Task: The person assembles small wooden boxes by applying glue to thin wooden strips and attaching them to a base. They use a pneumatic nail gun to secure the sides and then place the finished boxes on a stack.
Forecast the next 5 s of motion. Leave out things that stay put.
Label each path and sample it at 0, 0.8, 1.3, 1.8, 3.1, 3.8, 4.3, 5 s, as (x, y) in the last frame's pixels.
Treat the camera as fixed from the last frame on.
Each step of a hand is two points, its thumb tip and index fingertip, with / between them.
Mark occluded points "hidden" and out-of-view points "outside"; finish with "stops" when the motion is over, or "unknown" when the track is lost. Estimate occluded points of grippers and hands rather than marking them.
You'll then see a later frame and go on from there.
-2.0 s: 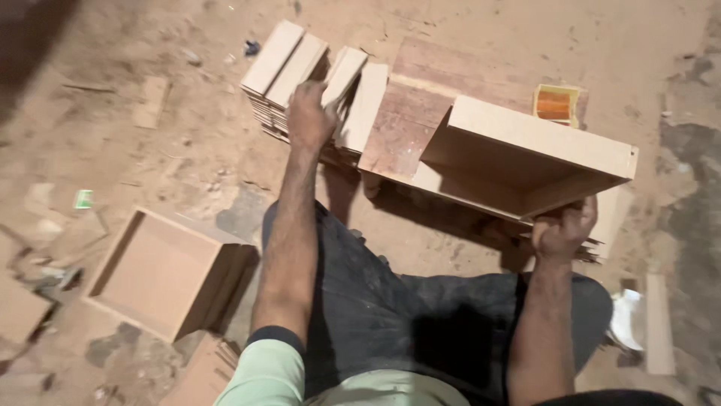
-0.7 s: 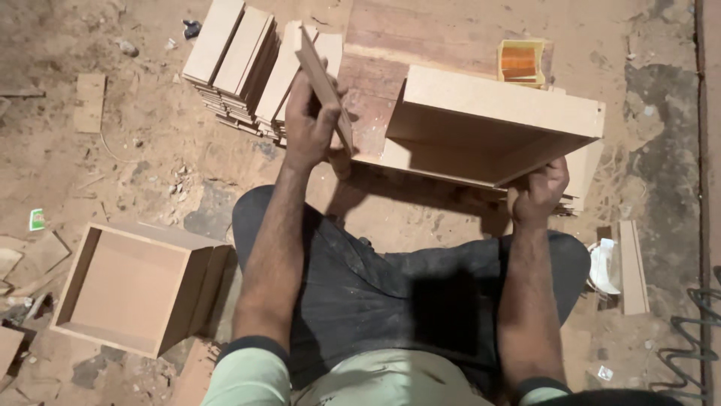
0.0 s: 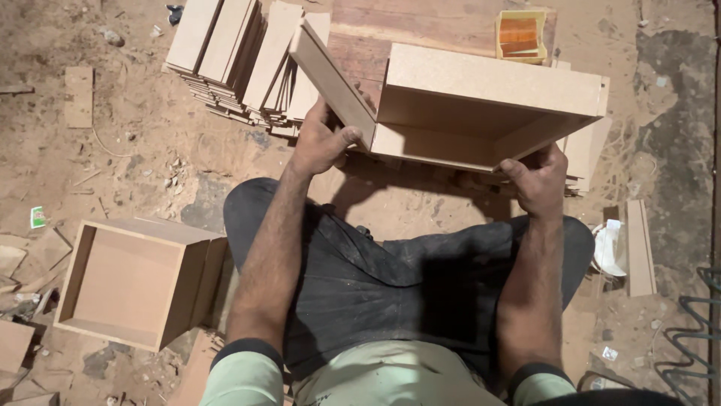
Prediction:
open wooden box: (487, 106) (478, 106) (492, 120) (480, 127) (462, 102) (474, 71) (442, 101) (455, 108)
thin wooden side strip: (332, 85) (378, 98) (377, 112) (365, 115) (374, 104) (391, 117) (433, 149) hidden
left hand: (361, 130)/(356, 88) (360, 118)/(361, 61) (363, 89)/(395, 47) (363, 76)/(398, 29) (390, 77)/(393, 50) (360, 92)/(358, 39) (333, 118)/(313, 79) (497, 141)/(560, 24)
right hand: (504, 161)/(514, 139) (532, 149)/(535, 117) (498, 128)/(504, 78) (557, 105)/(503, 71) (486, 165)/(497, 128) (562, 147)/(601, 68) (515, 147)/(564, 64) (469, 155)/(512, 89)

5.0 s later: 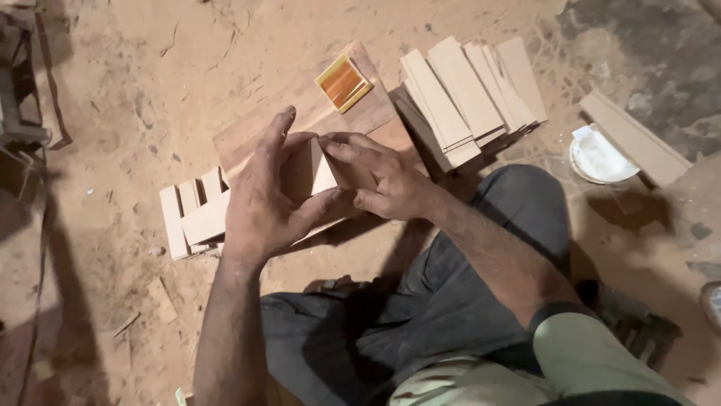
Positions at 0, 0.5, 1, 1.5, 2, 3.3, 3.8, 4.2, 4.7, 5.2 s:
open wooden box: (287, 197) (325, 188) (335, 195) (283, 194) (278, 203) (292, 192) (305, 179) (270, 205) (278, 192) (272, 196)
pneumatic nail gun: (633, 329) (635, 340) (636, 345) (720, 320) (522, 110) (399, 108) (410, 79) (422, 55) (375, 2) outside
left hand: (337, 194)/(284, 110) (336, 198)/(325, 156) (351, 193)/(330, 151) (375, 171)/(354, 149) (349, 157)/(360, 124) (341, 143)/(353, 104) (351, 134)/(367, 95) (274, 164)/(246, 142) (260, 184)/(230, 157) (254, 186)/(230, 158)
right hand: (357, 197)/(325, 147) (539, 189)/(544, 182) (604, 327)/(618, 307) (702, 294)/(712, 288) (562, 99)/(535, 48) (435, 65)/(425, 36) (470, 51)/(452, 18) (475, 11)/outside outside outside

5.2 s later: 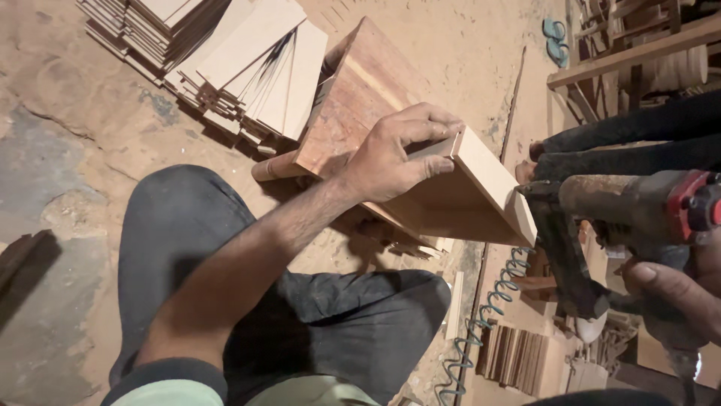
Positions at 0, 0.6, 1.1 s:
pneumatic nail gun: (620, 231) (614, 235) (610, 244)
left hand: (450, 167)/(461, 131) (444, 138)/(460, 126) (455, 132)/(470, 145)
right hand: (641, 270)/(636, 245) (632, 270)/(622, 232) (627, 276)/(628, 254)

